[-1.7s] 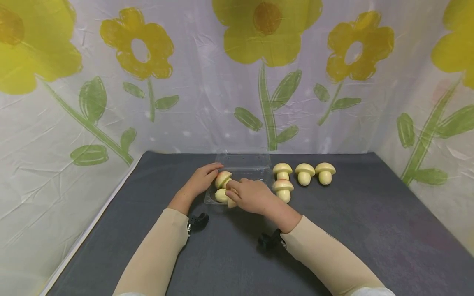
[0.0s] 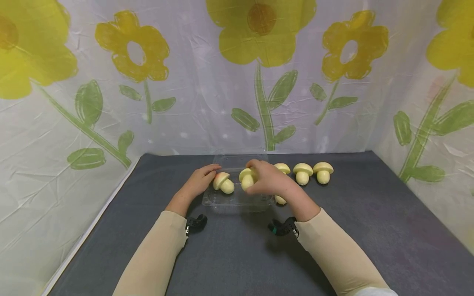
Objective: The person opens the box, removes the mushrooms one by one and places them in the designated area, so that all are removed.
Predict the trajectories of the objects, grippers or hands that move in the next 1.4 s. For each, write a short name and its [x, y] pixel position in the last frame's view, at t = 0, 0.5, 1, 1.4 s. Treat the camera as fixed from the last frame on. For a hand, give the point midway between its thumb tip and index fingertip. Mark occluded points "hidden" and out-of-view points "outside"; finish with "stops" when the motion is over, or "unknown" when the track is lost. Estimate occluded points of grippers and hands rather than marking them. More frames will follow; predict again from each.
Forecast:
pale yellow toy mushroom: [247, 178] [253, 182] [265, 179] [280, 178]
right hand: [242, 178] [249, 181] [262, 181] [278, 178]

